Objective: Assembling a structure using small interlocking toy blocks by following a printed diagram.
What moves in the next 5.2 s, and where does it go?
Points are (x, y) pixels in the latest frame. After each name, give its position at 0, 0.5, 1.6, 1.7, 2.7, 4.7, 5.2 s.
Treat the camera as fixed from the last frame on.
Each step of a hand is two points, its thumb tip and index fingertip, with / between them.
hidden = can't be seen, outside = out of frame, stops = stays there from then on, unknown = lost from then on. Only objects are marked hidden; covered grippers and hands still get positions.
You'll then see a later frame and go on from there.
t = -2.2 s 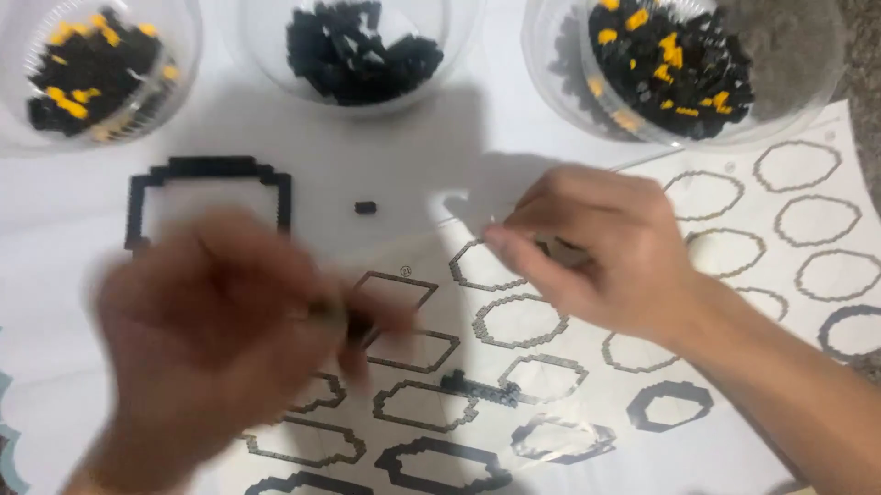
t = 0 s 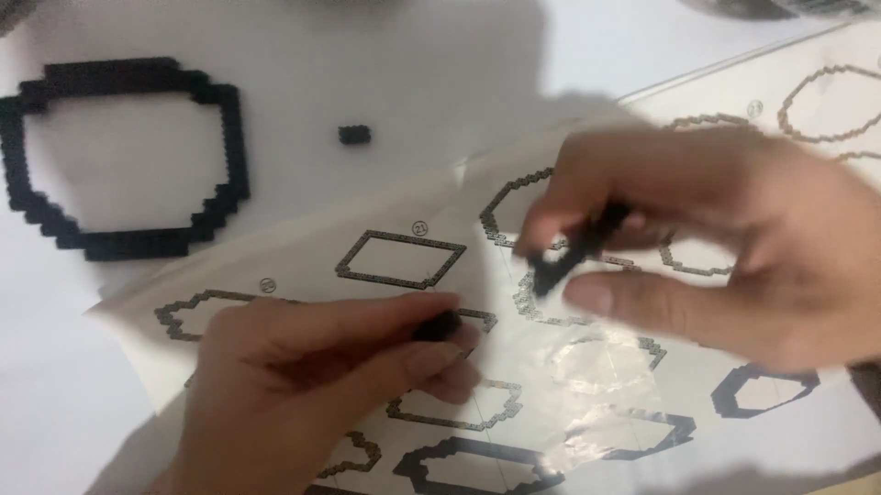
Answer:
long black block strip: hidden (490, 348) (501, 431) (501, 431) (493, 378) (474, 299) (479, 300)
narrow black brick: (438, 326) (424, 345) (467, 391) (465, 383) (514, 272) hidden hidden
left hand: (440, 359)/(454, 292) (400, 382)/(442, 325) (449, 416)/(458, 380) (457, 412)/(461, 373) (491, 377)/(468, 372) (440, 279)/(432, 316) (452, 287)/(442, 315)

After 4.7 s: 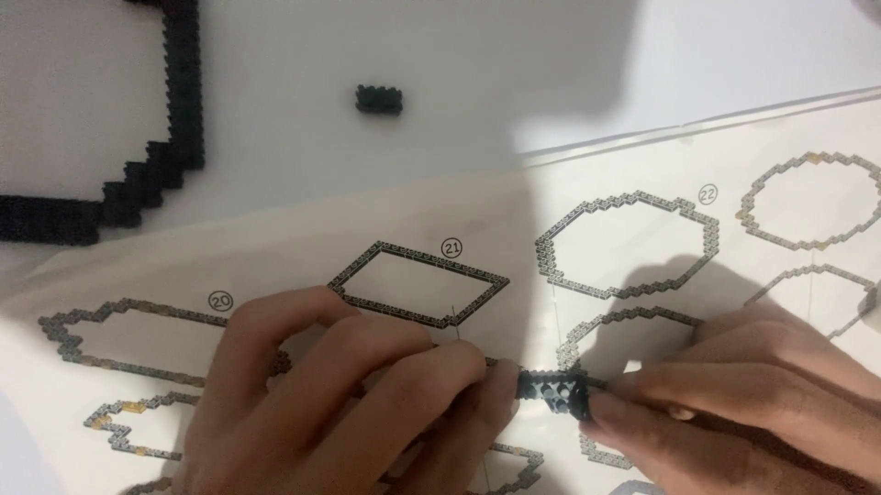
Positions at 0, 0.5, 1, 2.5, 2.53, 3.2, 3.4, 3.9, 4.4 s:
long black block strip: (540, 388) (546, 388) (545, 387) (532, 434) (537, 446) outside outside outside outside
narrow black brick: hidden hidden (591, 397) (662, 438) (672, 438) outside outside outside outside
left hand: (488, 345)/(475, 402) (504, 358)/(490, 402) (514, 351)/(486, 408) (611, 433)/(579, 430) (617, 443)/(580, 443) outside outside/(641, 467) outside outside

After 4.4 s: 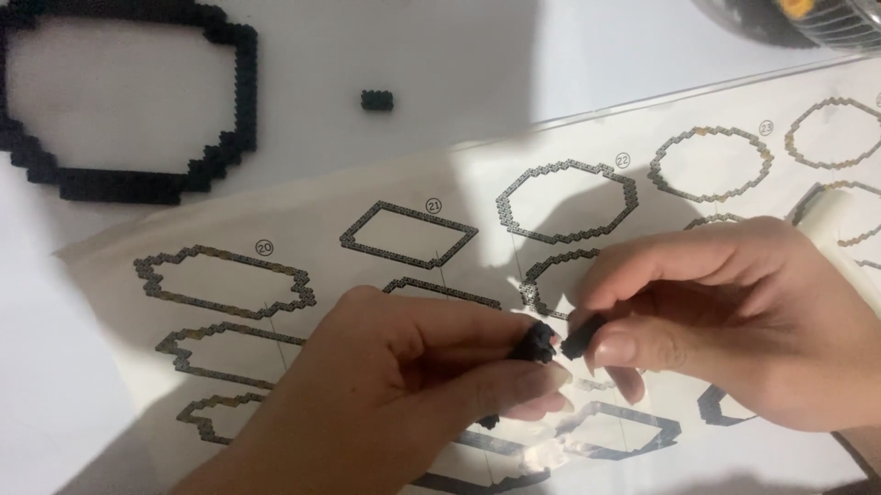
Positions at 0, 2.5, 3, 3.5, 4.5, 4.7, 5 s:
long black block strip: (520, 366) (524, 373) (523, 374) (528, 385) (590, 406) (562, 396) (539, 392)
narrow black brick: (582, 337) hidden hidden (567, 353) (538, 352) (520, 365) (519, 382)
left hand: (551, 383)/(586, 348) (535, 386)/(547, 430) (533, 379)/(543, 431) (545, 392)/(566, 439) (563, 409)/(570, 372) (547, 415)/(558, 374) (531, 411)/(516, 391)

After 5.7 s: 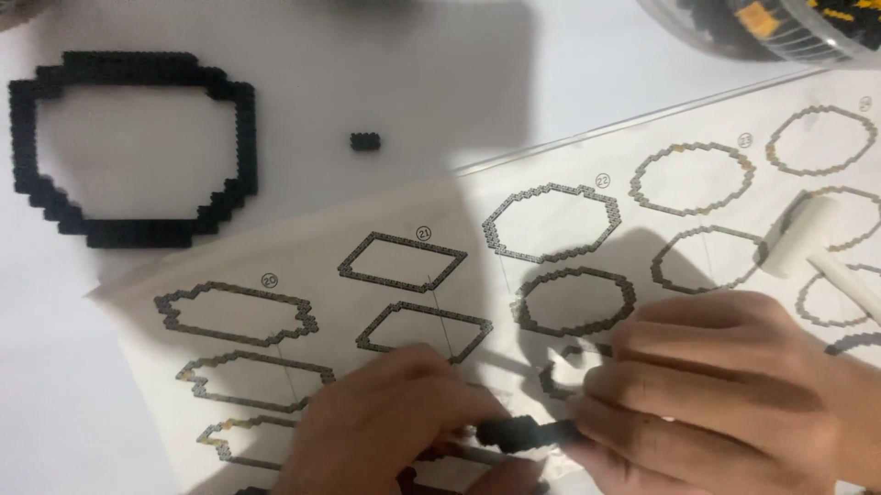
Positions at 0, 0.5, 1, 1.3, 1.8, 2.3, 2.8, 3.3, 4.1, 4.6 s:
long black block strip: (540, 435) (535, 360) (542, 360) (541, 360) (536, 366) (524, 377) hidden hidden (565, 410) (527, 386)
narrow black brick: (507, 433) (497, 346) (498, 347) (495, 345) (490, 351) (476, 365) hidden hidden hidden (485, 377)
left hand: (539, 443)/(510, 428) (514, 411)/(519, 361) (521, 404)/(523, 361) (521, 403)/(519, 368) (514, 400)/(511, 363) (492, 391)/(498, 382) (554, 482)/(573, 393) (541, 476)/(607, 428) outside/(585, 358) (535, 457)/(539, 415)
right hand: (552, 441)/(580, 413) (545, 364)/(586, 371) (662, 430)/(671, 381) (733, 306)/(692, 292) (701, 214)/(746, 283) (703, 193)/(723, 251) (711, 243)/(737, 262) outside outside (709, 453)/(690, 437)

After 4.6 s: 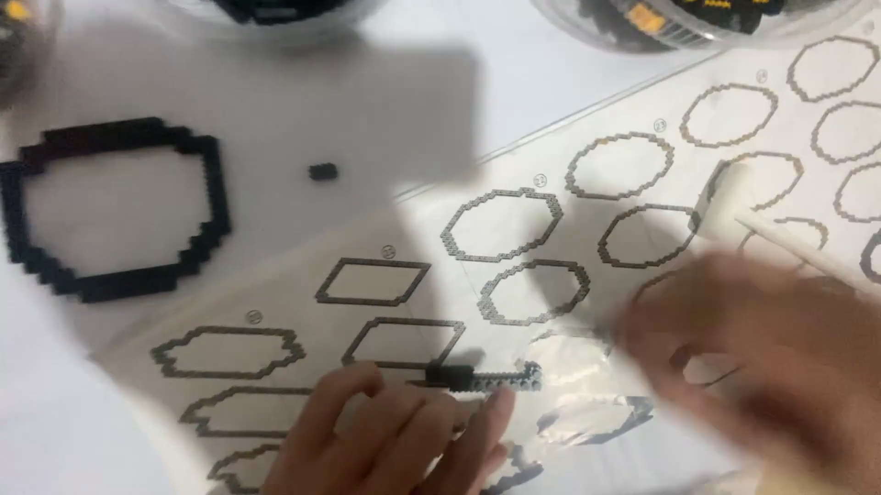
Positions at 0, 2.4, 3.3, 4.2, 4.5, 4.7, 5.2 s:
long black block strip: (487, 377) hidden (525, 395) (529, 399) (531, 438) (529, 459) (490, 474)
right hand: (643, 408)/(633, 398) (582, 393)/(600, 365) (597, 401)/(608, 373) (585, 400)/(597, 362) (646, 417)/(635, 396) (568, 482)/(564, 454) outside/(511, 482)

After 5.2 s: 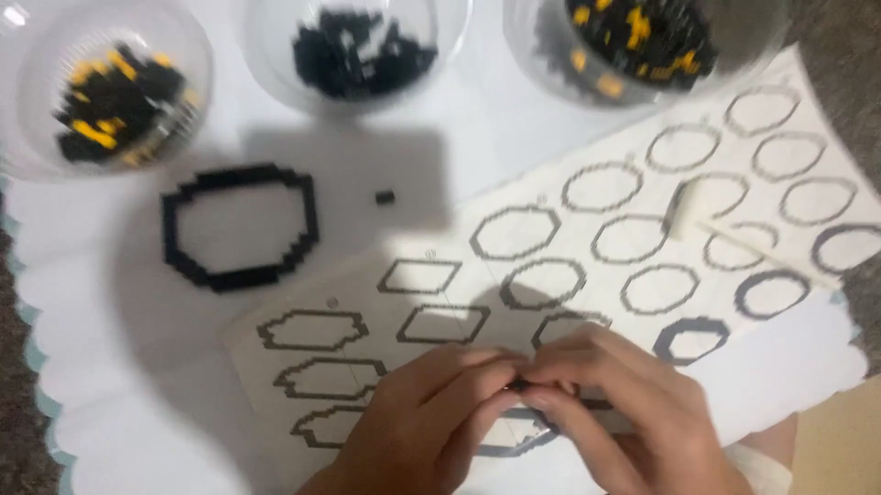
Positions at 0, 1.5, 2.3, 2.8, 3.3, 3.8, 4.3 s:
long black block strip: (515, 386) (427, 348) (427, 348) (427, 348) (427, 348) (427, 348) (438, 328)
left hand: (508, 395)/(518, 366) (471, 326)/(448, 285) (420, 305)/(415, 292) (416, 339)/(414, 330) (51, 91)/(9, 59) (403, 282)/(382, 257) (455, 347)/(441, 316)
right hand: (530, 399)/(530, 381) (466, 254)/(476, 280) (416, 308)/(417, 289) (433, 380)/(437, 362) (62, 84)/(47, 21) (656, 44)/(646, 23) outside/(681, 4)

